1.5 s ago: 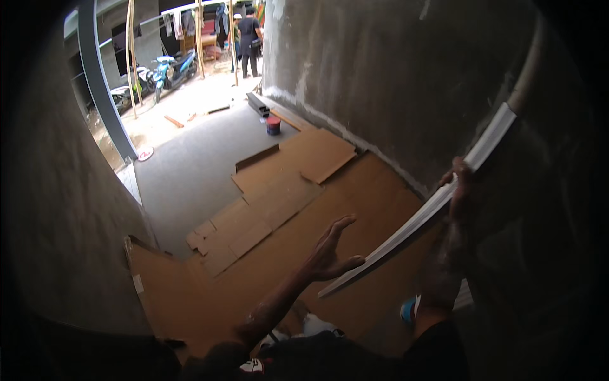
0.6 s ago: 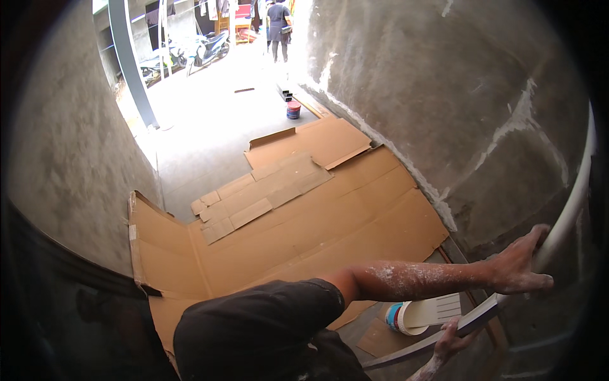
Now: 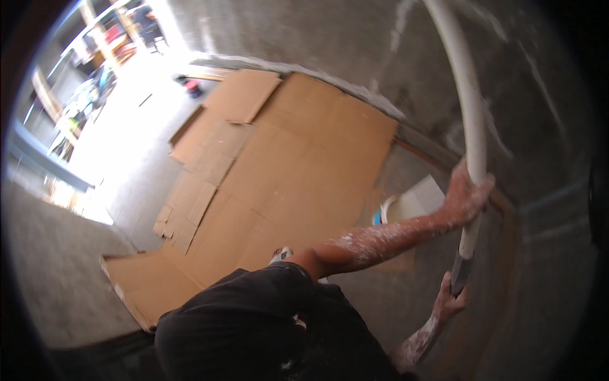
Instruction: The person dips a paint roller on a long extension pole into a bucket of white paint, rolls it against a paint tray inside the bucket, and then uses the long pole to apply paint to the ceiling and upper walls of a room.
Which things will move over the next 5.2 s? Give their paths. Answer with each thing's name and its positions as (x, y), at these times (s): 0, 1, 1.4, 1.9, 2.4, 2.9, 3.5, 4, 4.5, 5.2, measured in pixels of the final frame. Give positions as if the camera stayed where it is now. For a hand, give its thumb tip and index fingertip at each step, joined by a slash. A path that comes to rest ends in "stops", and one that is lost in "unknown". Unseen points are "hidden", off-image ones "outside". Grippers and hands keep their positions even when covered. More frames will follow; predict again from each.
paint roller on long extension pole: (464, 261) (509, 309) (508, 299) (512, 259) (508, 236) (485, 220) (477, 232) (466, 224) (470, 225) (475, 230)
left hand: (490, 177)/(483, 171) (474, 246)/(475, 256) (469, 253)/(469, 261) (461, 239)/(464, 247) (447, 221)/(454, 230) (435, 230)/(426, 227) (452, 232)/(445, 223) (439, 229)/(431, 221) (440, 232)/(433, 223) (447, 229)/(440, 222)

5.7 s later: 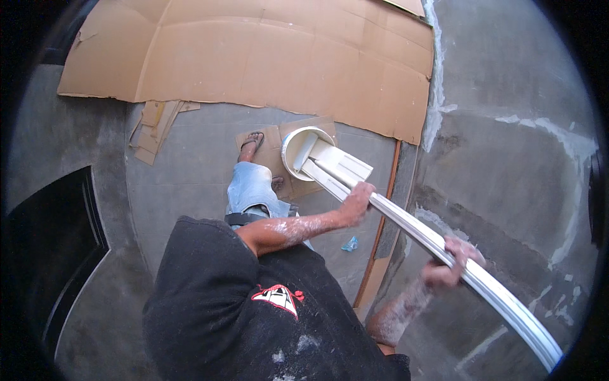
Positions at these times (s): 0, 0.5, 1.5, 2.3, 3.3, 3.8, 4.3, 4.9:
paint roller on long extension pole: (407, 221) (401, 216) (417, 230) (393, 221) (421, 242) (421, 235) (422, 238) (399, 216)
left hand: (369, 201)/(375, 191) (362, 198)/(369, 184) (376, 211)/(383, 197) (357, 200)/(364, 189) (383, 218)/(390, 206) (383, 212)/(389, 199) (381, 213)/(388, 200) (364, 203)/(368, 191)
right hand: (467, 254)/(467, 251) (462, 243)/(468, 248) (479, 263)/(481, 262) (441, 247)/(447, 248) (474, 282)/(480, 283) (477, 268)/(481, 270) (476, 273)/(476, 278) (451, 241)/(460, 244)

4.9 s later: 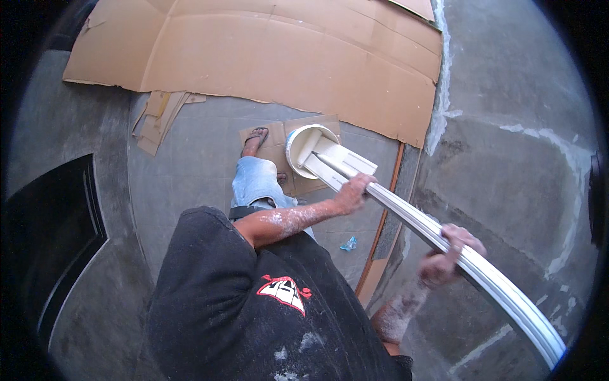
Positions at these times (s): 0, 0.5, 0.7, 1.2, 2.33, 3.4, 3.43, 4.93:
paint roller on long extension pole: (405, 211) (402, 206) (422, 229) (420, 231) (412, 222) (408, 214) (399, 206) (404, 231)
right hand: (458, 236)/(466, 238) (461, 229)/(468, 226) (483, 278)/(492, 268) (493, 292)/(486, 281) (476, 269)/(471, 262) (474, 255)/(469, 252) (468, 247)/(464, 244) (469, 280)/(464, 271)

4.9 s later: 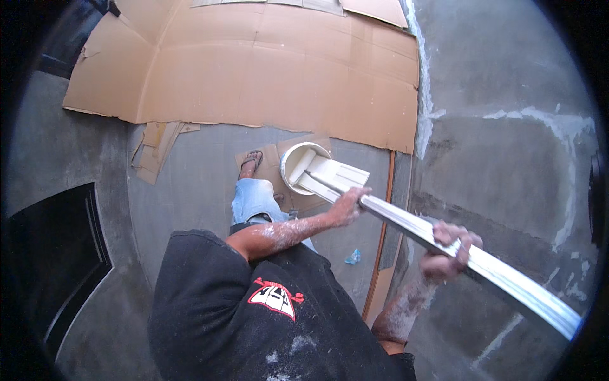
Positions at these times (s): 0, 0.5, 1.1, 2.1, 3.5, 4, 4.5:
paint roller on long extension pole: (400, 218) (434, 306) (394, 350) (352, 151) hidden hidden hidden
left hand: (368, 209)/(372, 189) (377, 230)/(369, 246) (384, 262)/(378, 261) (473, 10)/(469, 1) outside outside outside
right hand: (473, 246)/(466, 241) (492, 380)/(486, 372) (432, 376)/(436, 373) (370, 124)/(378, 133) unknown

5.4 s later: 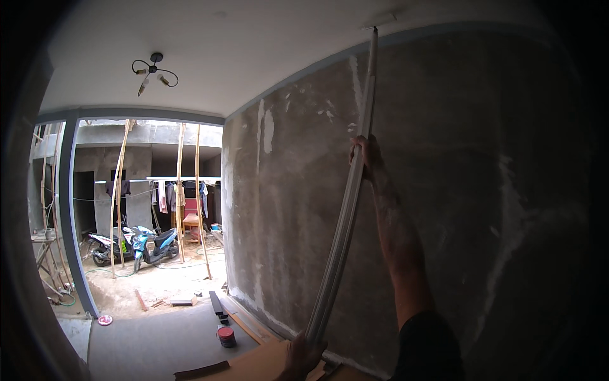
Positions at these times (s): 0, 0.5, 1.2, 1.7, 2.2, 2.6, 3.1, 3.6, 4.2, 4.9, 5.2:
paint roller on long extension pole: (364, 124) (350, 111) (324, 102) (263, 86) (174, 71) (107, 75) (61, 93) (101, 84) (192, 78) (124, 86) (93, 78)
left hand: (327, 343)/(315, 339) (311, 326)/(301, 324) (279, 336)/(271, 330) (229, 355)/(224, 354) (175, 380)/(172, 372) outside outside outside outside/(191, 376) outside outside
right hand: (354, 138)/(358, 138) (338, 127)/(343, 127) (310, 125)/(317, 123) (255, 120)/(267, 117) (172, 119)/(192, 110) (101, 133)/(121, 119) (50, 157)/(65, 138) (81, 149)/(95, 133) (170, 137)/(189, 125) (78, 177)/(97, 142) (44, 166)/(62, 124)

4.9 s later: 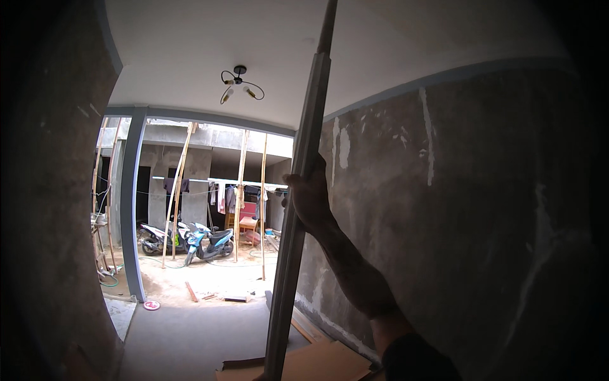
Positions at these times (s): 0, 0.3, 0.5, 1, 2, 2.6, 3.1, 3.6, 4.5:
paint roller on long extension pole: (312, 114) (290, 99) (294, 93) (339, 101) (436, 144) (446, 147) (436, 149) (432, 149) (428, 150)
left hand: outside/(280, 380) outside outside (290, 378)/(286, 378) (390, 322)/(382, 323) (407, 293)/(398, 295) (397, 295)/(388, 298) (397, 298)/(387, 302) (392, 288)/(383, 292)
right hand: (288, 176)/(304, 153) (260, 161)/(282, 133) (264, 153)/(284, 131) (315, 151)/(328, 139) (422, 158)/(426, 155) (436, 155)/(438, 154) (423, 154)/(425, 155) (419, 154)/(421, 152) (416, 151)/(417, 153)

